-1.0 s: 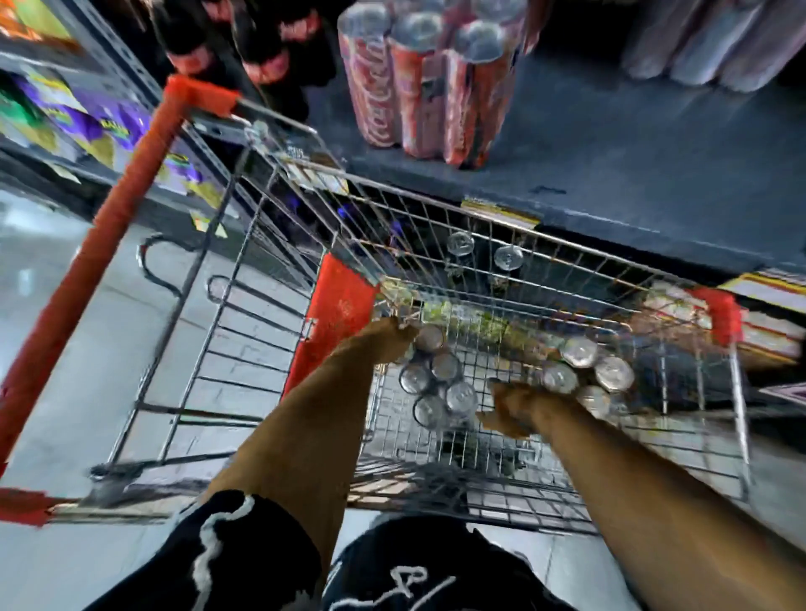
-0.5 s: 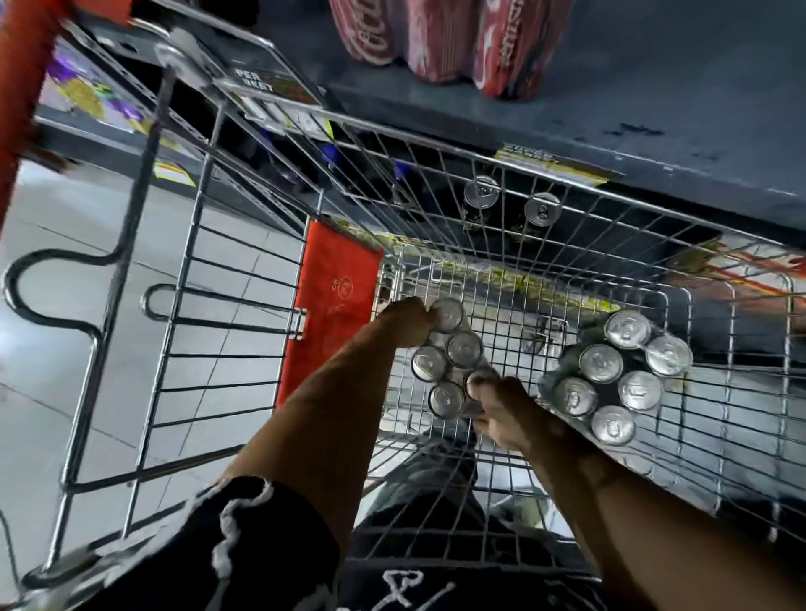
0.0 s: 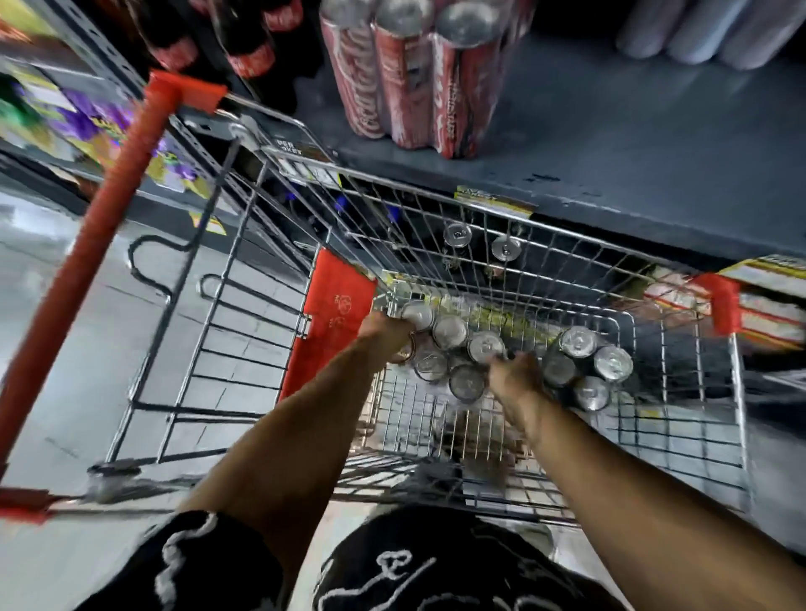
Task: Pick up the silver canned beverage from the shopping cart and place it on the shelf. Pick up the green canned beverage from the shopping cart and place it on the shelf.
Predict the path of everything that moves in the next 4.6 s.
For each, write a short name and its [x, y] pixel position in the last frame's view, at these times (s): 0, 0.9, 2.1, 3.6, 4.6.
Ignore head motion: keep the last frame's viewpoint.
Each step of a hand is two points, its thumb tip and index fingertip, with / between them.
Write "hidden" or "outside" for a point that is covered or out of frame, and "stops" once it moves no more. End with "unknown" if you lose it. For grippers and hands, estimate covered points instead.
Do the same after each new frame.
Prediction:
silver Diet Coke can six-pack: [446, 349] [688, 98] [660, 88] stops
green soda can six-pack: [581, 369] [581, 369] [571, 381] [728, 274] outside
left hand: [415, 323]/[408, 331] outside/[609, 10] [516, 362]/[503, 376] [685, 153]/[673, 196] outside
right hand: [495, 349]/[507, 354] outside [588, 336]/[579, 306] outside outside

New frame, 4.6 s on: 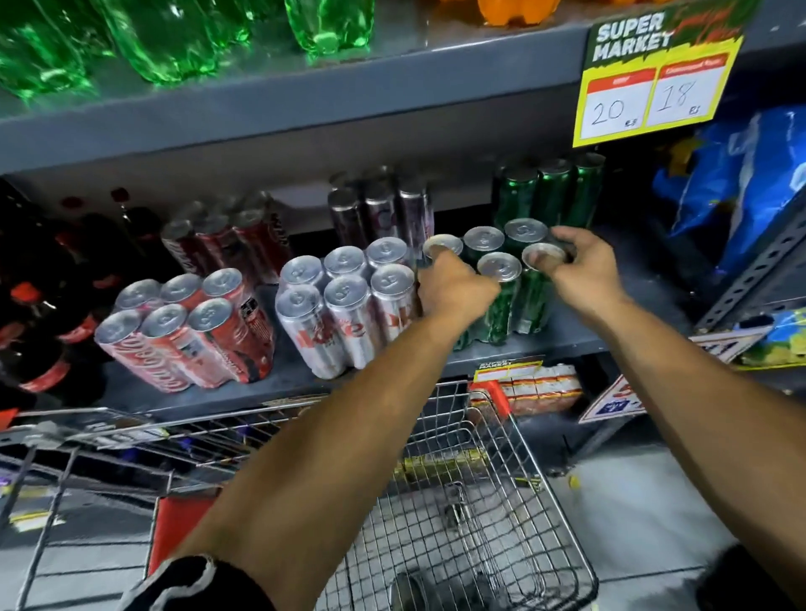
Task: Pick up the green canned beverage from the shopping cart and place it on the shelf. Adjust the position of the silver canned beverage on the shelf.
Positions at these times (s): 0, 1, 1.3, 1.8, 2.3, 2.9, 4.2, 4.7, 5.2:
silver Diet Coke can six-pack: [349, 306] [349, 306] [349, 306] [349, 306] [349, 306] [349, 306] [395, 304] stops
green soda can six-pack: [494, 280] [593, 259] [600, 259] [605, 266] [608, 270] [614, 272] [608, 275] stops
left hand: [491, 285]/[454, 261] [564, 309]/[532, 304] [571, 309]/[534, 303] [575, 318]/[538, 310] [575, 318]/[542, 314] [520, 342]/[487, 308] [366, 361]/[352, 336] [369, 360]/[357, 333] [365, 356]/[349, 329]
right hand: [528, 252]/[549, 234] [619, 297]/[643, 257] [628, 296]/[650, 253] [634, 303]/[650, 266] [639, 306]/[656, 268] [640, 311]/[699, 259] [433, 346]/[445, 311] [440, 345]/[453, 310] [438, 344]/[452, 308]

